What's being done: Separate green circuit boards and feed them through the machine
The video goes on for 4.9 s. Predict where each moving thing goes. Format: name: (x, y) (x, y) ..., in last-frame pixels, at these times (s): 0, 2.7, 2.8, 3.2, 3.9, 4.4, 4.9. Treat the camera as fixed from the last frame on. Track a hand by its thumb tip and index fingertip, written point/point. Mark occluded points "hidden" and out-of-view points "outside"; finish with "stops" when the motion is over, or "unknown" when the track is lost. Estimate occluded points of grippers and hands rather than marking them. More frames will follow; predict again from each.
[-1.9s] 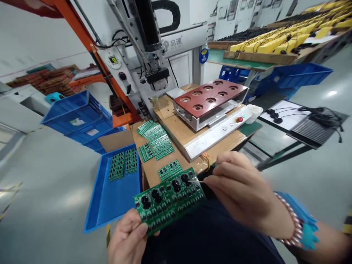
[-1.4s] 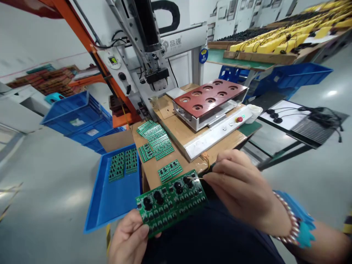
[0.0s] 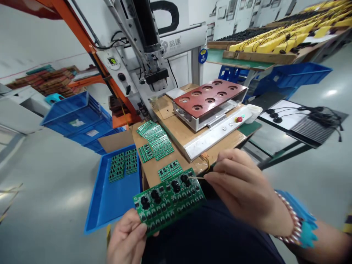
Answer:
thin wooden stick: (198, 177) (197, 180) (199, 179) (196, 182) (197, 182) (194, 184) (194, 184)
right hand: (215, 180)/(206, 182) (215, 181)/(206, 183) (215, 181)/(205, 182) (214, 184)/(205, 187) (212, 184)/(203, 184) (212, 191)/(202, 191) (211, 189)/(202, 190)

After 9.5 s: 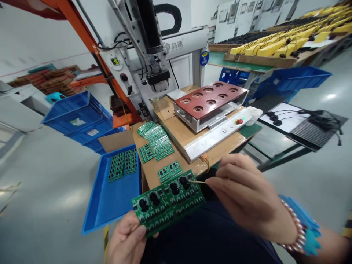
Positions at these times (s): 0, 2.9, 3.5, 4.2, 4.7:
green circuit board: (168, 203) (132, 173) stops
green circuit board: (146, 153) (146, 153) (146, 153) (146, 153) (139, 160)
thin wooden stick: (199, 182) hidden (153, 154) (187, 156) (193, 161)
left hand: (144, 224)/(146, 216) (125, 176)/(126, 176) unknown

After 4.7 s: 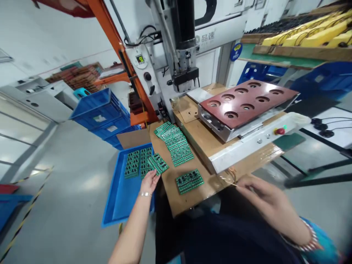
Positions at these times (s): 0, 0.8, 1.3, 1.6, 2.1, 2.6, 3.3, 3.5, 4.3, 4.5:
green circuit board: (158, 164) (196, 213) (218, 222) (229, 233) (233, 242) (233, 243) (233, 246) (232, 245) stops
thin wooden stick: (231, 183) (222, 190) (246, 187) (246, 235) (235, 238) (235, 240) (231, 249) (231, 250) (234, 248) (233, 251)
left hand: (155, 166)/(157, 165) (209, 235)/(198, 212) (197, 241)/(191, 222) (210, 260)/(199, 234) outside/(209, 243) outside/(208, 245) outside/(212, 251) outside/(211, 247) outside/(204, 247) outside/(206, 247)
right hand: (239, 189)/(238, 190) (225, 196)/(220, 197) (254, 199)/(249, 196) (274, 242)/(261, 240) (260, 246)/(248, 247) (261, 249)/(247, 249) (257, 259)/(241, 255) (259, 261)/(242, 257) (262, 259)/(250, 259) (264, 261)/(249, 260)

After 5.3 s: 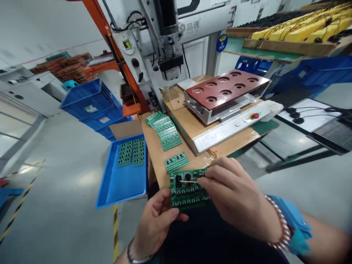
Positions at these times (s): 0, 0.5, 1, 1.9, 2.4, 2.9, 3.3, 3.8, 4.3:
thin wooden stick: (190, 182) (190, 183) (191, 189) (190, 180) (190, 184) (191, 189) (198, 182) (198, 183) (200, 179)
right hand: (208, 184)/(207, 192) (208, 187)/(204, 193) (210, 190)/(201, 194) (208, 182)/(200, 185) (208, 187)/(200, 190) (209, 192)/(201, 195) (217, 186)/(207, 188) (217, 185)/(210, 190) (218, 180)/(209, 183)

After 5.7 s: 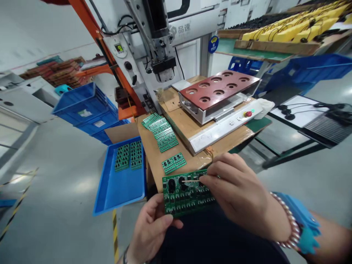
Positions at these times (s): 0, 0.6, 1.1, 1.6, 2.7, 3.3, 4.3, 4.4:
right hand: (211, 182)/(200, 183) (213, 182)/(207, 187) (211, 187)/(202, 189) (212, 188)/(200, 189) (214, 186)/(211, 193) (214, 186)/(202, 186) stops

